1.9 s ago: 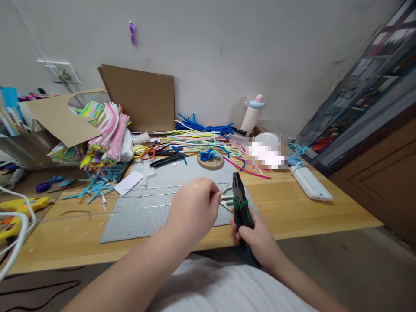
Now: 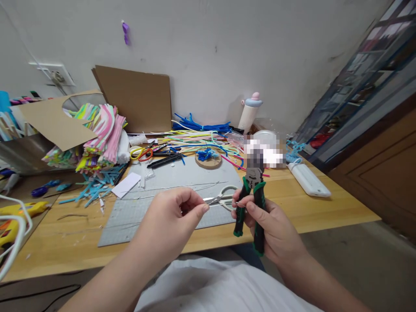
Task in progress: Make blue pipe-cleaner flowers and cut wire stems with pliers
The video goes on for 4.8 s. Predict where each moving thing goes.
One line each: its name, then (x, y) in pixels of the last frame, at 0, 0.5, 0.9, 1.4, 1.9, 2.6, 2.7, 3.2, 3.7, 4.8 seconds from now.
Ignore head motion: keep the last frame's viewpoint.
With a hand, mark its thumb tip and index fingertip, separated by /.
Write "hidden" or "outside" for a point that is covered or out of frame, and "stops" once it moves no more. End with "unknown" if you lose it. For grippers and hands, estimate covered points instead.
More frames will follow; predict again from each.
green and black pliers: (252, 196) (234, 210) (249, 192) (236, 212) (261, 190) (278, 185) (273, 184) (232, 213) (229, 216) (228, 221)
thin white wire stem: (209, 205) (213, 206) (211, 202) (215, 207) (192, 186) (182, 186) hidden hidden hidden hidden
thin white wire stem: hidden hidden hidden hidden hidden hidden (183, 187) (178, 190) (179, 197) (176, 200)
left hand: (209, 204)/(205, 216) (215, 204)/(210, 214) (206, 206)/(206, 211) (215, 209)/(215, 217) (190, 186)/(190, 190) (204, 180)/(205, 182) (203, 178)/(204, 181) (200, 182)/(202, 187) (199, 195)/(200, 200) (206, 200)/(208, 213)
right hand: (247, 202)/(242, 205) (237, 206)/(232, 214) (235, 201)/(237, 205) (238, 207)/(232, 210) (249, 195)/(250, 197) (268, 186)/(268, 188) (265, 189)/(259, 188) (234, 236)/(217, 212) (233, 238)/(213, 217) (236, 253)/(225, 244)

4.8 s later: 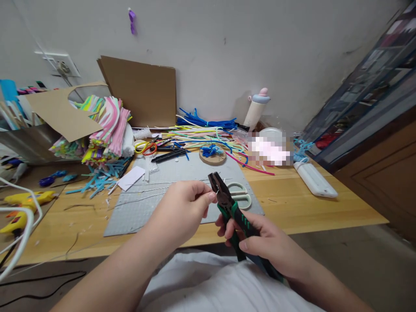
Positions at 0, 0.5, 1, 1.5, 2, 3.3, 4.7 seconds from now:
green and black pliers: (234, 217) (234, 217) (233, 218) (233, 224) (234, 226) (232, 220) (228, 219)
thin white wire stem: (182, 193) (181, 199) (180, 202) (178, 206) stops
left hand: (213, 195)/(215, 208) (210, 198)/(211, 203) (207, 201)/(209, 206) (206, 202)/(210, 203) (205, 198)/(208, 201) (205, 196)/(208, 199) (203, 200)/(206, 201)
right hand: (242, 248)/(231, 239) (241, 246)/(238, 242) (237, 245)/(236, 244) (243, 249)/(239, 248) (247, 257)/(232, 250) (237, 247)/(232, 244) (232, 246)/(229, 241)

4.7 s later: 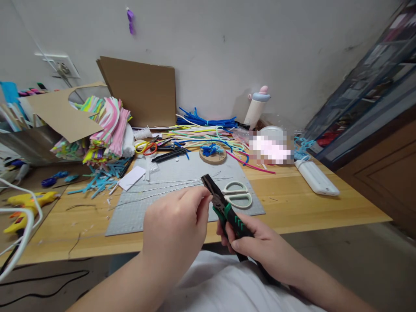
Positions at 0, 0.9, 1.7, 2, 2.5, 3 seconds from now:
green and black pliers: (229, 218) (220, 214) (266, 192) (277, 193) (298, 204) (250, 172)
thin white wire stem: (179, 205) (177, 201) (173, 192) (176, 186) hidden hidden
left hand: (203, 199)/(206, 200) (202, 198)/(204, 201) (214, 183)/(215, 188) (221, 172)/(222, 174) (211, 174)/(214, 170) (202, 176)/(202, 172)
right hand: (233, 245)/(230, 241) (224, 238)/(216, 229) (268, 210)/(268, 197) (278, 207)/(277, 205) (307, 208)/(291, 202) (252, 187)/(249, 184)

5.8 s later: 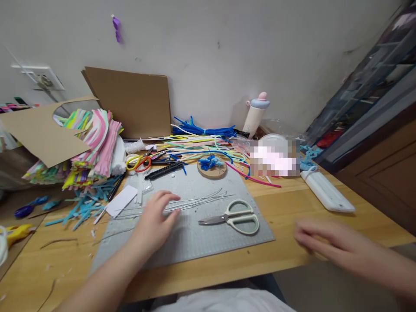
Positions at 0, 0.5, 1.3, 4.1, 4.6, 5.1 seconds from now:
pale green scissors: (230, 218) (250, 224) (242, 192) (266, 204) stops
left hand: (177, 207)/(178, 199) (194, 205)/(196, 208) (211, 206)/(213, 206) unknown
right hand: (282, 233)/(289, 243) (256, 230)/(252, 225) (236, 202)/(233, 190) (272, 205)/(270, 205) (265, 210)/(261, 208) (227, 241)/(221, 244)

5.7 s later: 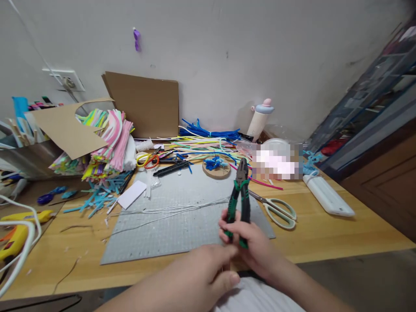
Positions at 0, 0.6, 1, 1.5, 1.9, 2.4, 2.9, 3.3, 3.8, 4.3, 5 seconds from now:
green and black pliers: (239, 198) (257, 214) (260, 224) (276, 262) (268, 269) (267, 261) (263, 261) (273, 233) (259, 204) (265, 208) (265, 208)
bunch of thin white wires: (173, 210) (172, 210) (172, 224) (168, 249) (163, 251) (161, 253) (161, 253) (163, 249) (170, 236) (155, 239) (155, 239)
left hand: (239, 276)/(247, 277) (216, 202)/(218, 202) (217, 217)/(220, 221) (218, 231)/(222, 238) (219, 232)/(221, 236) (220, 232)/(220, 234) (220, 232)/(220, 234) (220, 232)/(218, 234) (218, 228)/(217, 231) (210, 216)/(212, 220) (213, 222)/(216, 227)
right hand: (226, 224)/(224, 218) (262, 231)/(253, 204) (271, 246)/(261, 218) (290, 299)/(279, 264) (283, 302)/(267, 258) (278, 284)/(266, 247) (279, 282)/(264, 248) (280, 244)/(272, 220) (263, 217)/(260, 206) (230, 237)/(229, 232) (231, 235)/(231, 239)

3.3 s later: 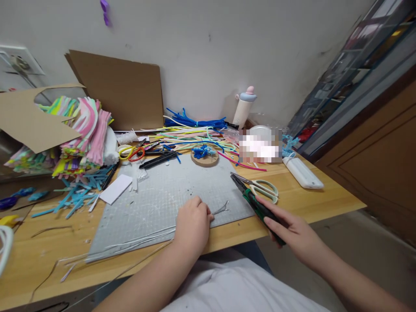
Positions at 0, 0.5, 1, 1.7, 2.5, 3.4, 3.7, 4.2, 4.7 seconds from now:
green and black pliers: (259, 208) (246, 186) (250, 187) (250, 187) (245, 187) (259, 218) (243, 217) (240, 214) (239, 214)
bunch of thin white wires: (153, 236) (160, 221) (142, 222) stops
left hand: (211, 215)/(208, 217) (208, 211)/(208, 215) (200, 200)/(202, 204) (203, 206)/(207, 211) (201, 199)/(204, 201) (202, 195)/(199, 207) (201, 191)/(198, 202) stops
right hand: (265, 217)/(257, 197) (249, 197)/(247, 188) (220, 218)/(219, 213) (221, 216)/(221, 220) (251, 195)/(250, 187) (271, 246)/(248, 230) (254, 243)/(229, 224) (247, 238)/(235, 234) (247, 237)/(240, 235)

